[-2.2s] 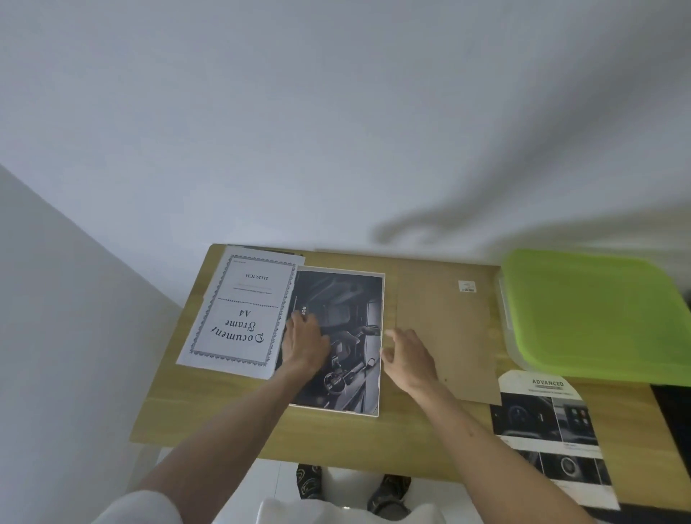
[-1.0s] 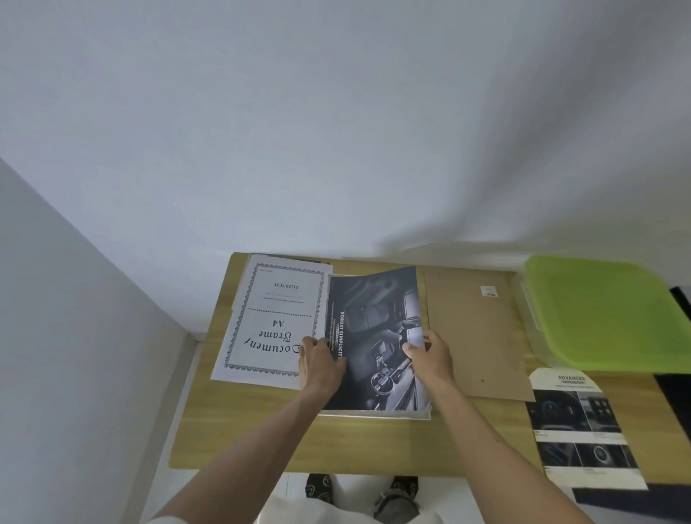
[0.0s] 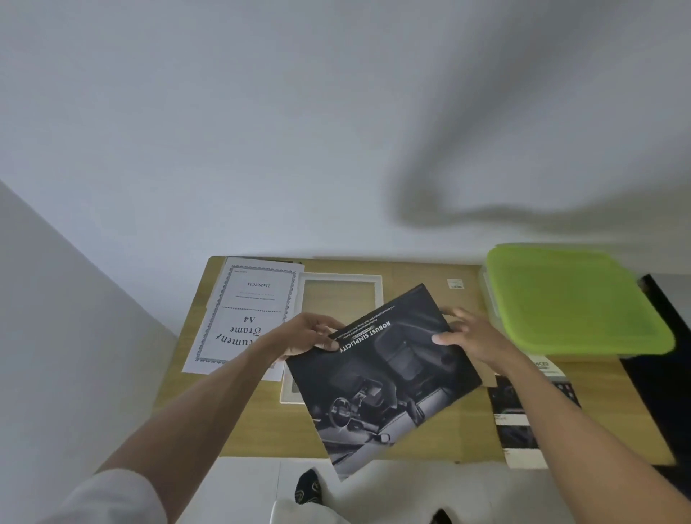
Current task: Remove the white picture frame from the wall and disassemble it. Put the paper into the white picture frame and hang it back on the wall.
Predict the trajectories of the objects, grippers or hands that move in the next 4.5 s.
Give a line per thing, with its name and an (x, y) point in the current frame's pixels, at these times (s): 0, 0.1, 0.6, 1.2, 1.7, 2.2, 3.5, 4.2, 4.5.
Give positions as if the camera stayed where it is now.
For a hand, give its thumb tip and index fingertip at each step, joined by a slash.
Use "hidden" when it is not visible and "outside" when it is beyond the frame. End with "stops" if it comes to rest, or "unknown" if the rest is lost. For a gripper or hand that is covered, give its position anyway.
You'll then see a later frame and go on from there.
dark car interior poster: (380, 378) (398, 382) (529, 426) (563, 412) (564, 409) (546, 392) stops
Document Frame A4 paper: (248, 316) (248, 316) (248, 316) (248, 316) (248, 316) (248, 316) (247, 320) (236, 291) (232, 253)
left hand: (338, 346)/(347, 333) (354, 354)/(359, 340) (459, 394)/(458, 386) (541, 411)/(522, 368) (541, 428)/(529, 389) (509, 398)/(488, 369) (247, 395)/(238, 372) (206, 314)/(195, 306) (181, 238)/(176, 241)
right hand: (433, 341)/(434, 314) (455, 350)/(454, 326) (604, 428)/(595, 393) (619, 417)/(624, 389) (608, 419)/(606, 390) (557, 400)/(552, 377) (269, 381)/(267, 360) (258, 293)/(256, 290) (262, 240)/(269, 234)

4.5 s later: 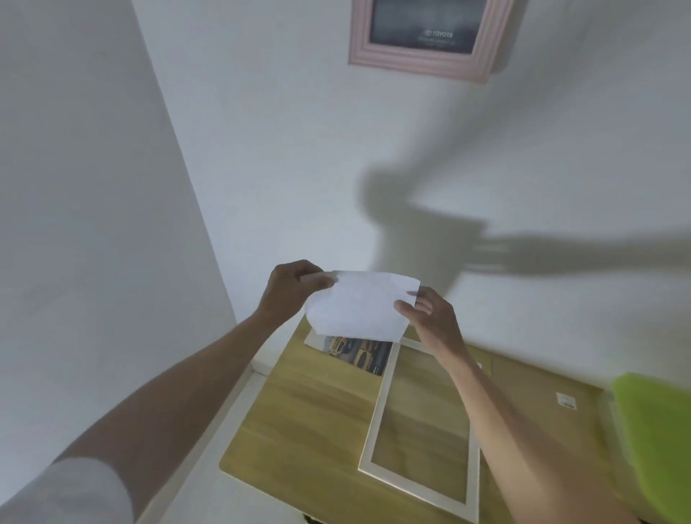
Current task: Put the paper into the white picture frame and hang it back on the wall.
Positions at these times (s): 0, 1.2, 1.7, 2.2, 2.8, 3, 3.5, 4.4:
Document Frame A4 paper: (362, 305) (429, 418) (434, 418) (430, 418) (431, 416) (431, 416) (431, 416) hidden
large brown backing board: (551, 432) (551, 432) (551, 432) (551, 432) (551, 432) (551, 432) (554, 441) (431, 410)
left hand: (333, 283)/(327, 284) (384, 400)/(388, 383) (397, 409)/(394, 389) (383, 404)/(392, 384) (434, 408)/(434, 390) (512, 455)/(505, 429) (515, 443)/(499, 424) (380, 429)/(382, 397)
right hand: (398, 303)/(403, 298) (464, 436)/(477, 422) (474, 440)/(482, 427) (472, 441)/(476, 427) (532, 455)/(536, 439) (581, 487)/(591, 472) (585, 478)/(607, 480) (463, 464)/(483, 442)

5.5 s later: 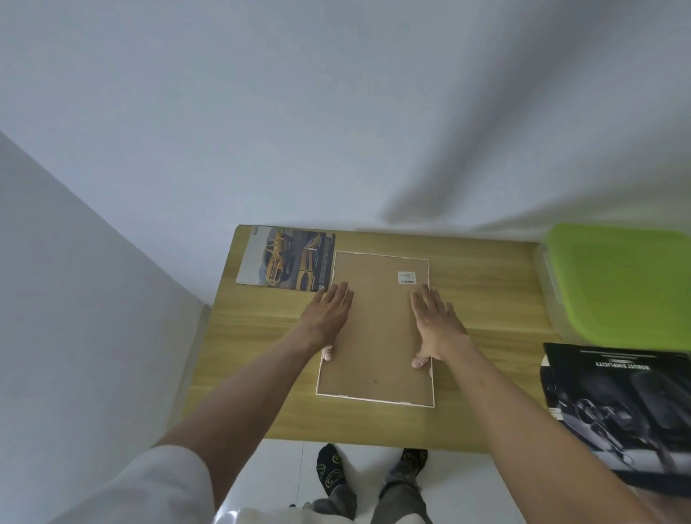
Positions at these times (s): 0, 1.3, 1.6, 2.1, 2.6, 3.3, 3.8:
large white picture frame: (378, 327) (376, 323) (378, 325) (393, 304) (494, 254) (603, 281) (535, 229)
Document Frame A4 paper: hidden hidden hidden hidden hidden (598, 274) (531, 227)
large brown backing board: (378, 327) (376, 323) (378, 325) (393, 303) (487, 250) hidden hidden
left hand: (323, 331)/(346, 285) (323, 353)/(325, 300) (324, 341)/(329, 307) (345, 309)/(342, 293) (461, 232)/(412, 222) (575, 213)/(579, 213) (500, 152)/(498, 133)
right hand: (415, 365)/(417, 289) (412, 361)/(422, 334) (420, 362)/(429, 335) (437, 330)/(452, 304) (558, 270)/(573, 240) (626, 297)/(607, 256) (636, 176)/(665, 117)

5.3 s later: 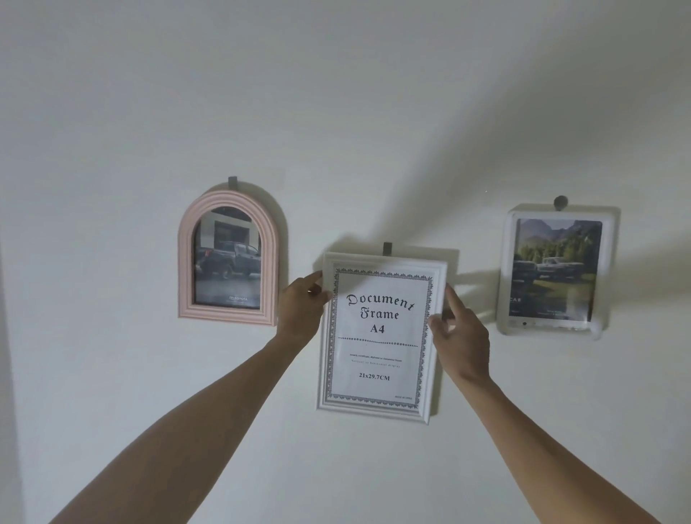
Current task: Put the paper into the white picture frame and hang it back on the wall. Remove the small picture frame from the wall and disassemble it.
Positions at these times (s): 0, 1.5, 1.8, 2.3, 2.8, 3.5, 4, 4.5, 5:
large white picture frame: (380, 336) (374, 397) stops
Document Frame A4 paper: (379, 338) (374, 392) stops
small white picture frame: (555, 271) (551, 274) (552, 275) (517, 321) (394, 462) outside outside outside outside
truck photo with specification sheet back: (555, 271) (552, 274) (553, 275) (518, 322) (393, 462) outside hidden hidden hidden
left hand: (329, 295)/(329, 276) (515, 277)/(500, 268) (514, 278)/(508, 270) (477, 329)/(466, 314) (347, 467)/(347, 456) outside outside outside outside
right hand: (435, 316)/(440, 284) (597, 285)/(612, 269) (604, 281)/(606, 270) (569, 332)/(574, 318) (438, 475)/(441, 458) outside outside outside outside

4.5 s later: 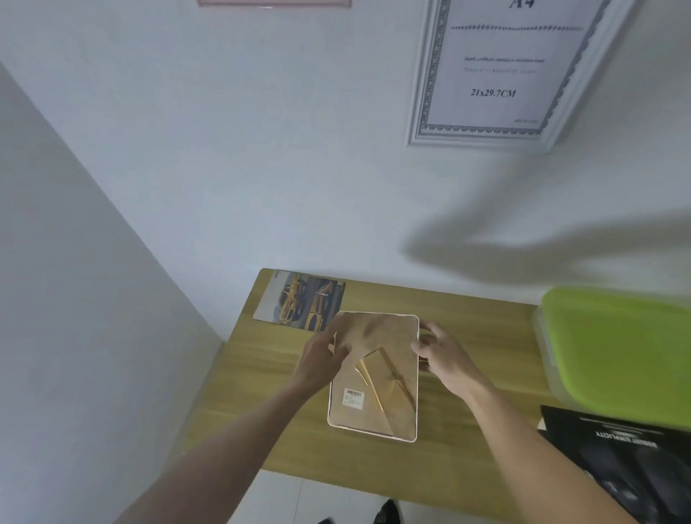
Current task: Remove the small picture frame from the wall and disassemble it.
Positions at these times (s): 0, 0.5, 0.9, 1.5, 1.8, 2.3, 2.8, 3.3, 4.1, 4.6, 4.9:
small white picture frame: (375, 375) (371, 385) (364, 388) (363, 387) (365, 379) (365, 379) (369, 378) (366, 378) (368, 379) stops
small brown backing board with stand: (375, 375) (370, 385) (364, 388) (367, 382) (367, 376) (368, 376) (376, 376) (441, 358) (482, 367) stops
left hand: (350, 344)/(341, 309) (342, 364)/(339, 333) (331, 362)/(335, 335) (339, 354)/(337, 340) (332, 362)/(336, 349) (335, 358)/(344, 344) (336, 378)/(345, 351) (333, 376)/(337, 342) (336, 374)/(339, 344) (343, 380)/(333, 362) (337, 386)/(332, 362)
right hand: (413, 347)/(408, 328) (410, 358)/(407, 335) (400, 364)/(402, 339) (400, 361)/(400, 353) (401, 347)/(400, 349) (403, 374)/(405, 368) (413, 370)/(414, 365) (472, 363)/(481, 340) (472, 360)/(482, 347) (390, 382)/(403, 372) (387, 379)/(396, 377)

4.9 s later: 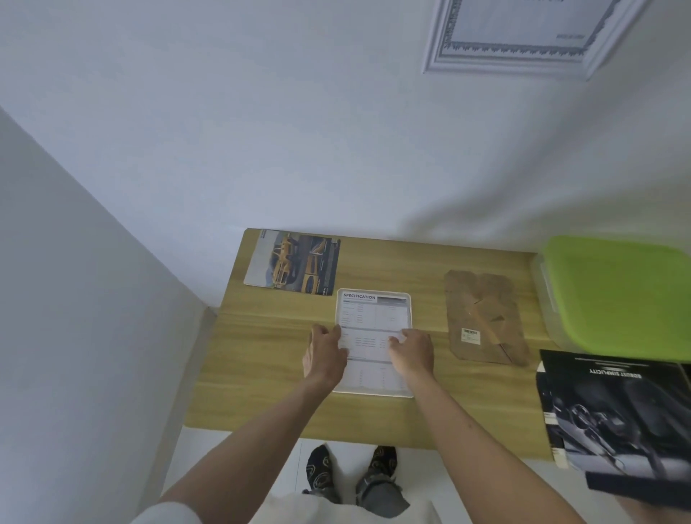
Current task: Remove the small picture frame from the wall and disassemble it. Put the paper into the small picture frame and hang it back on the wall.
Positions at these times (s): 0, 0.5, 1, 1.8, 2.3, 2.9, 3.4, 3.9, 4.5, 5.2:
truck photo with specification sheet back: (373, 341) (373, 339) (390, 331) (548, 402) (580, 411) (576, 382) stops
left hand: (342, 348)/(335, 324) (342, 347)/(337, 323) (355, 331)/(353, 328) (527, 407)/(528, 382) (568, 415)/(565, 385) (553, 401)/(543, 371) (399, 324)/(380, 300) (302, 297)/(294, 279) (283, 297)/(284, 283) (287, 280)/(289, 276)
right hand: (394, 338)/(401, 334) (400, 332)/(401, 337) (416, 328)/(417, 333) (599, 431)/(595, 396) (643, 433)/(635, 406) (591, 398)/(590, 379) (434, 316)/(435, 296) (330, 297)/(333, 279) (314, 291)/(315, 288) (307, 285)/(299, 270)

